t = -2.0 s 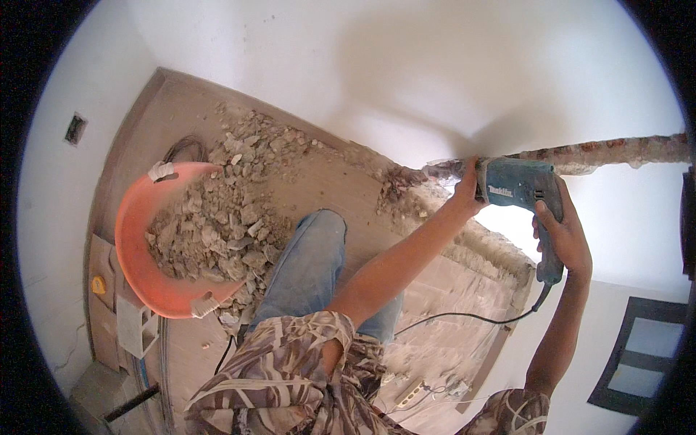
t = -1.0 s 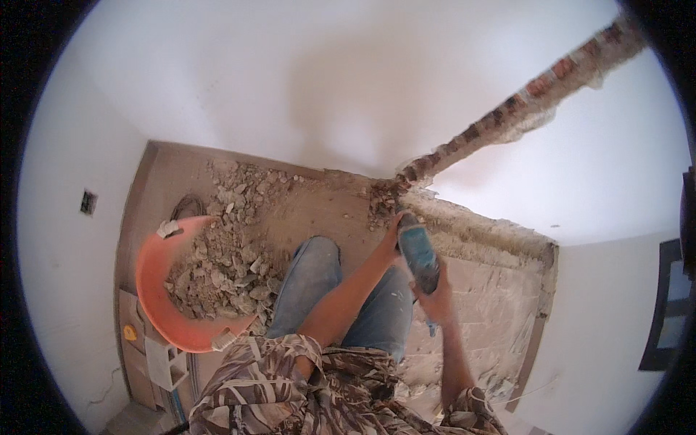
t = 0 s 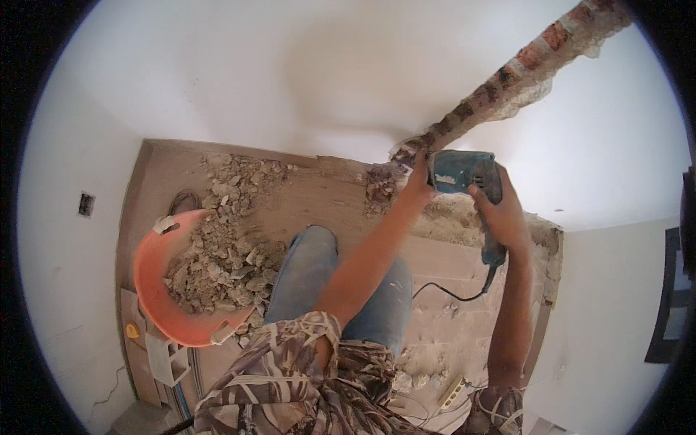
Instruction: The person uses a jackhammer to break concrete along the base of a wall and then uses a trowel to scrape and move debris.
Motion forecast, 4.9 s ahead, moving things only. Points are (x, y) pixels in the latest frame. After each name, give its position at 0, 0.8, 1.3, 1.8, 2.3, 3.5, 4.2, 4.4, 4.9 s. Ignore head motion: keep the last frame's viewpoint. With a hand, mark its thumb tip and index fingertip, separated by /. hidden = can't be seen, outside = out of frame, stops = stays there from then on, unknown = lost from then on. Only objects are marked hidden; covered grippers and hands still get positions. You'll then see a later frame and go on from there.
teal Makita rotary hammer with chisel bit: (460, 172) (449, 185) (461, 240) (470, 173) (464, 151) (453, 190) (454, 169) (450, 199) (467, 228)
left hand: (430, 150)/(457, 154) (423, 163)/(445, 165) (446, 219)/(449, 205) (424, 148)/(452, 149) (418, 137)/(445, 128) (416, 167)/(440, 169) (406, 154)/(430, 150) (411, 172)/(438, 174) (443, 199)/(455, 193)
right hand: (476, 192)/(492, 171) (466, 211)/(485, 184) (461, 273)/(487, 253) (486, 193)/(501, 171) (480, 167)/(492, 150) (464, 212)/(487, 187) (468, 182)/(481, 162) (459, 223)/(482, 199) (471, 259)/(501, 234)

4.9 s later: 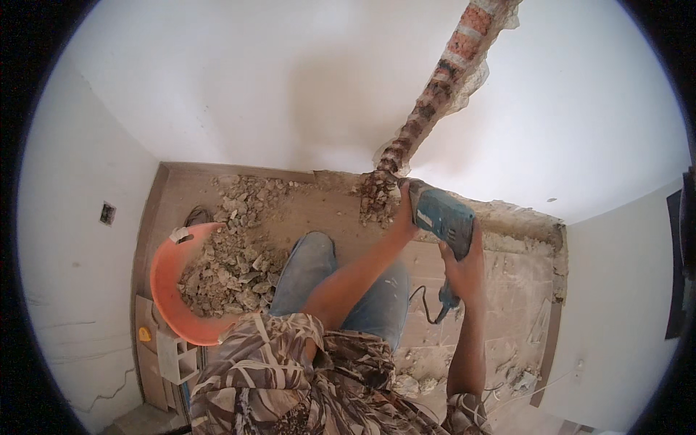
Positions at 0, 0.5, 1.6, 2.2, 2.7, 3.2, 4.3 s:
teal Makita rotary hammer with chisel bit: (440, 215) (430, 159) (428, 166) (438, 271) (424, 293) (423, 293) (417, 161)
left hand: (415, 191)/(429, 186) (401, 153)/(418, 145) (391, 161)/(416, 152) (388, 233)/(404, 238) (393, 254)/(379, 255) (398, 264)/(383, 253) (399, 160)/(405, 153)
right hand: (445, 243)/(473, 215) (434, 168)/(447, 146) (433, 175)/(444, 152) (447, 308)/(463, 290) (426, 334)/(448, 313) (424, 337)/(448, 317) (429, 172)/(438, 145)

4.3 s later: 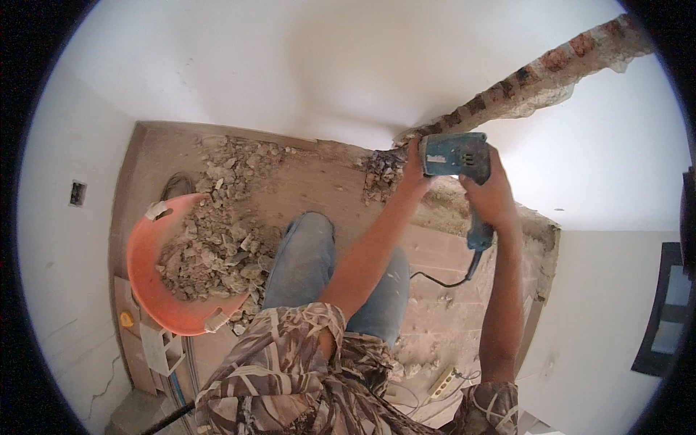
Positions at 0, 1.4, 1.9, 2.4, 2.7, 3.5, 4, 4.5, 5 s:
teal Makita rotary hammer with chisel bit: (450, 156) (428, 318) (442, 329) (430, 292) (430, 316) (359, 362) (350, 362) (340, 335) (417, 388)
left hand: (426, 146)/(432, 138) (402, 241)/(415, 248) (412, 239)/(421, 252) (395, 216)/(404, 231) (381, 238)/(395, 252) (299, 269)/(318, 266) (307, 258)/(325, 259) (303, 253)/(324, 258) (313, 257)/(321, 255)
right hand: (469, 176)/(482, 147) (410, 337)/(442, 310) (406, 346)/(437, 317) (387, 313)/(417, 279) (382, 337)/(414, 304) (344, 372)/(347, 333) (342, 363)/(347, 318) (330, 285)/(314, 282) (405, 342)/(410, 320)

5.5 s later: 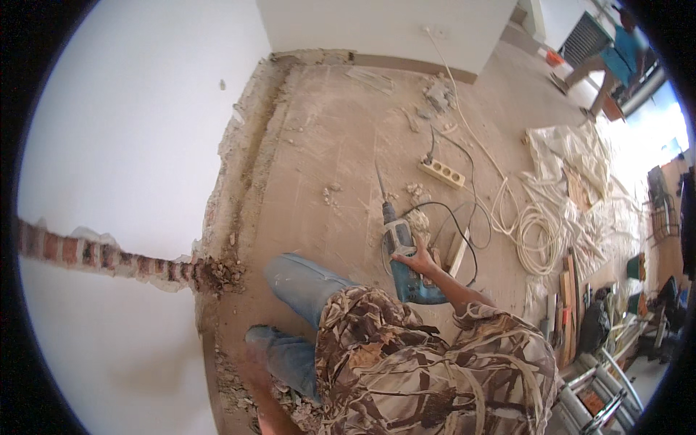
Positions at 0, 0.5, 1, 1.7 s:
left hand: (234, 352)/(235, 342) (74, 351)/(68, 348) unknown
right hand: (394, 255)/(415, 230) (388, 265)/(401, 242) (448, 247)/(465, 234) (384, 185)/(379, 174)

